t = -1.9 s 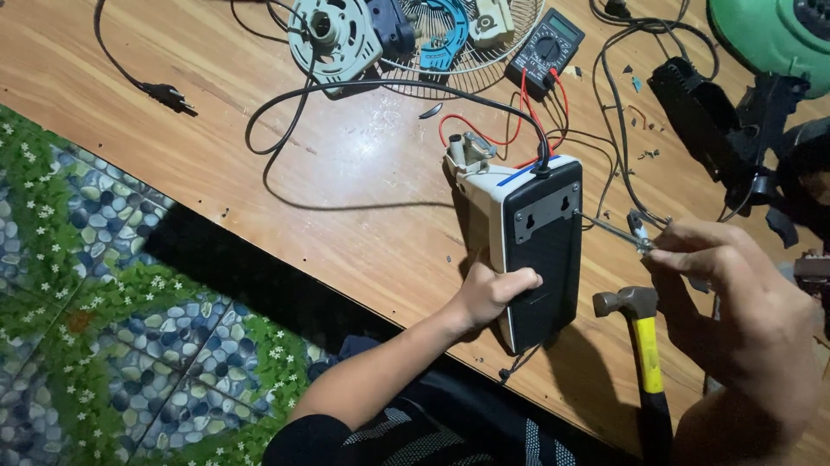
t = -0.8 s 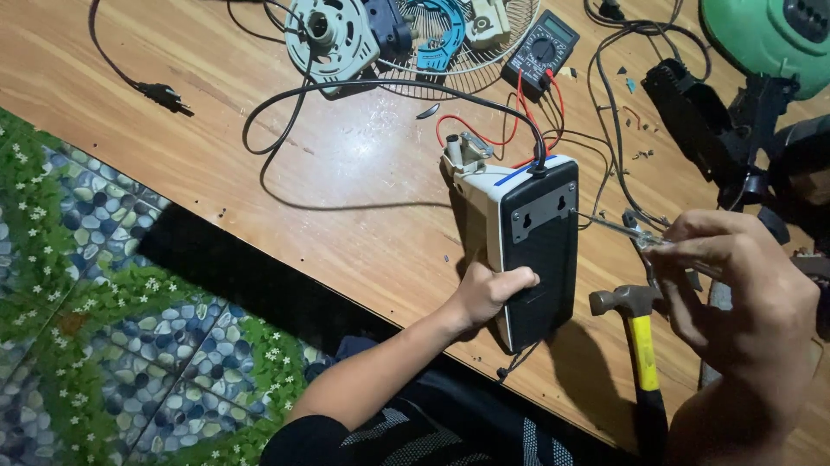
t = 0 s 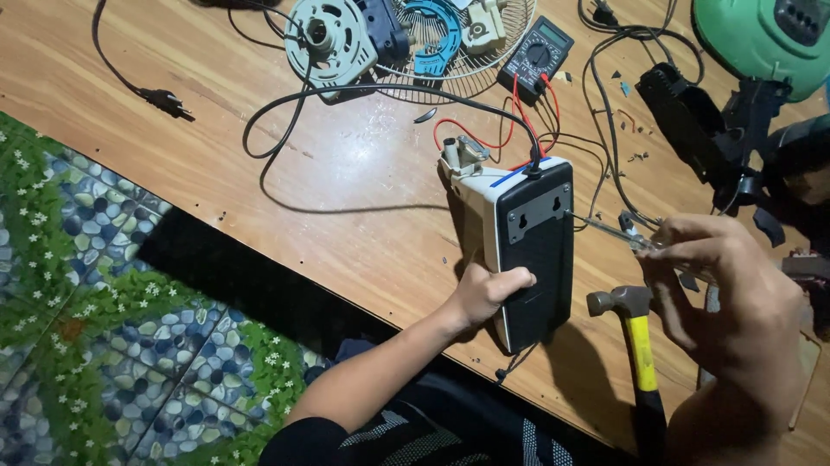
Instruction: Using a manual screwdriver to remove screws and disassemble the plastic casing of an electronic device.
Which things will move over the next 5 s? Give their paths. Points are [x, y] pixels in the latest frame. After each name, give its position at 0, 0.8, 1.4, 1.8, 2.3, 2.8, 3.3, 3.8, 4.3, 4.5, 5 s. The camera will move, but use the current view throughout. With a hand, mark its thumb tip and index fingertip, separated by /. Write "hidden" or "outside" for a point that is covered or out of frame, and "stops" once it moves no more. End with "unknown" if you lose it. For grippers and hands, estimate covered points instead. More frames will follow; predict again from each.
right hand: [653, 269]/[671, 253] [652, 252]/[697, 244] [653, 268]/[683, 255] [655, 286]/[677, 272] [650, 268]/[674, 244] [654, 272]/[672, 244] [654, 256]/[682, 230] [655, 261]/[689, 241] [663, 256]/[701, 227] [661, 259]/[690, 247] [662, 249]/[696, 244]

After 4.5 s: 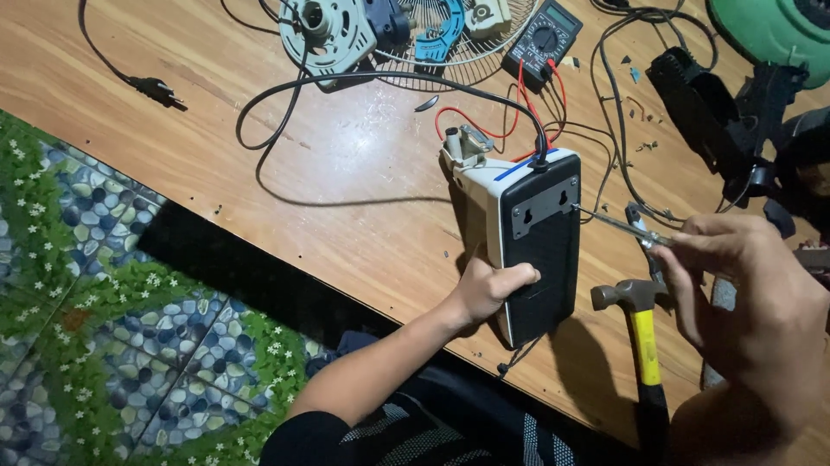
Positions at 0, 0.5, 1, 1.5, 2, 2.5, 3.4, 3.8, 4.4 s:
clear-handled screwdriver: [651, 236] [650, 234] [652, 233] [649, 234] [657, 226] [673, 235] [658, 241] [671, 245] [687, 239]
right hand: [667, 249]/[697, 237] [667, 239]/[703, 234] [672, 238]/[720, 237] [665, 236]/[708, 241] [654, 239]/[682, 245] outside/[756, 317] [777, 307]/[729, 324] [733, 322]/[723, 341] outside/[778, 282]

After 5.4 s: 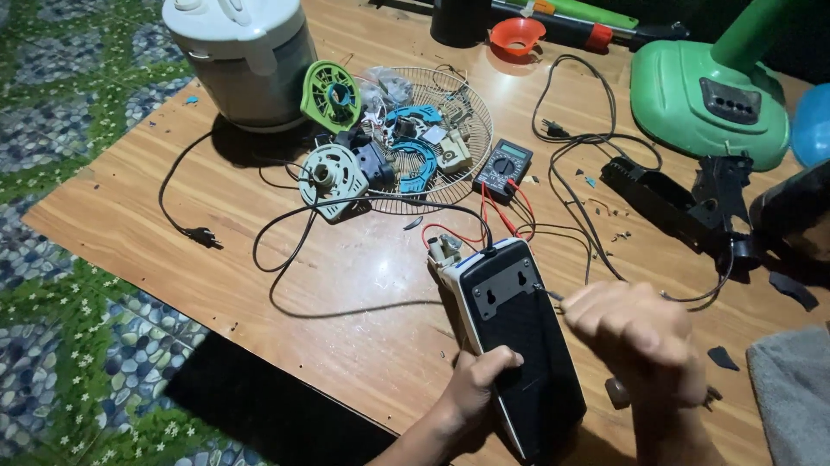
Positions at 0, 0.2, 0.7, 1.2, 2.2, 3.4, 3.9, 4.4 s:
clear-handled screwdriver: [563, 300] [589, 294] [591, 295] [578, 302] [565, 300] [579, 299] stops
right hand: [633, 336]/[645, 362] [718, 259]/[671, 304] [728, 263]/[673, 288] [626, 355]/[662, 349] [647, 330]/[663, 353] [704, 289]/[668, 335] [710, 291]/[661, 315] [647, 335]/[665, 357]

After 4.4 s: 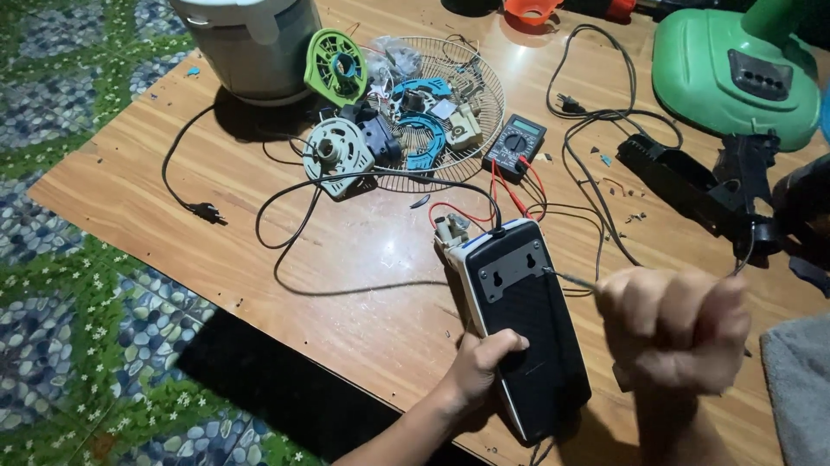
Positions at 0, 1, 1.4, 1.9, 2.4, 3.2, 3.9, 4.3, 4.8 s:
clear-handled screwdriver: [594, 286] [595, 287] [607, 287] [602, 291] [588, 293] [614, 286] [589, 290] stops
right hand: [671, 323]/[689, 347] [725, 280]/[695, 329] [776, 267]/[708, 301] [752, 276]/[700, 327] [684, 343]/[685, 371] [773, 256]/[706, 308] [699, 310]/[694, 352] [690, 319]/[697, 354] [705, 334]/[699, 364]

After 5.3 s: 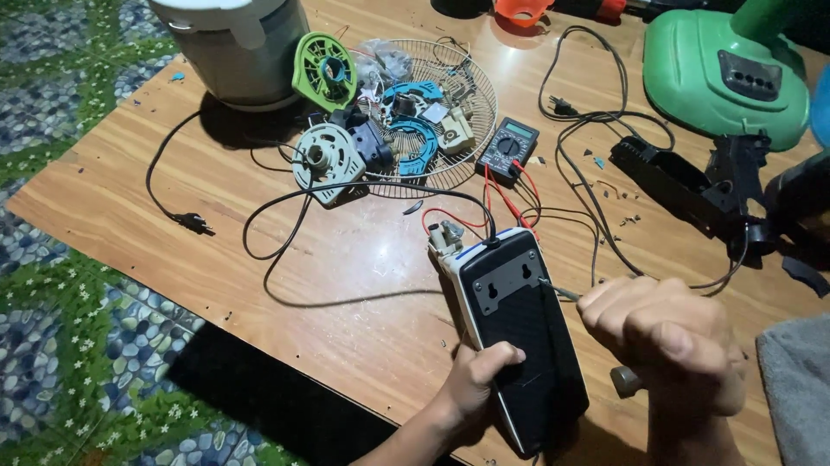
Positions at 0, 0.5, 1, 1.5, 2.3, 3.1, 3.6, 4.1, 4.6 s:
clear-handled screwdriver: [578, 298] [627, 301] [612, 301] [610, 296] [617, 299] [612, 308] stops
right hand: [661, 339]/[669, 375] [651, 269]/[686, 292] [626, 331]/[648, 297] [633, 333]/[649, 306] [622, 328]/[665, 286] [635, 349]/[641, 321] [625, 345]/[634, 323] [629, 353]/[639, 324] [614, 338]/[643, 299]

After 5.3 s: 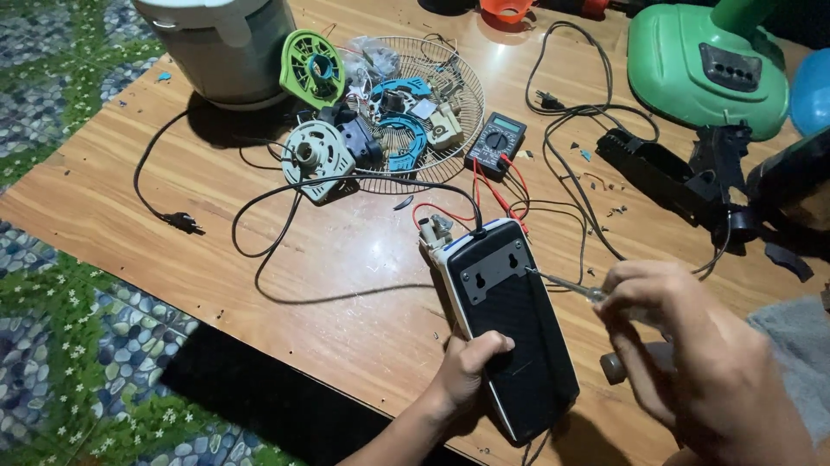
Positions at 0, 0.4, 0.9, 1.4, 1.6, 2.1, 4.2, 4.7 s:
right hand: [617, 336]/[620, 303] [613, 343]/[616, 308] [603, 334]/[638, 288] [625, 308]/[661, 275] [625, 350]/[631, 302] [621, 313]/[652, 275] unknown

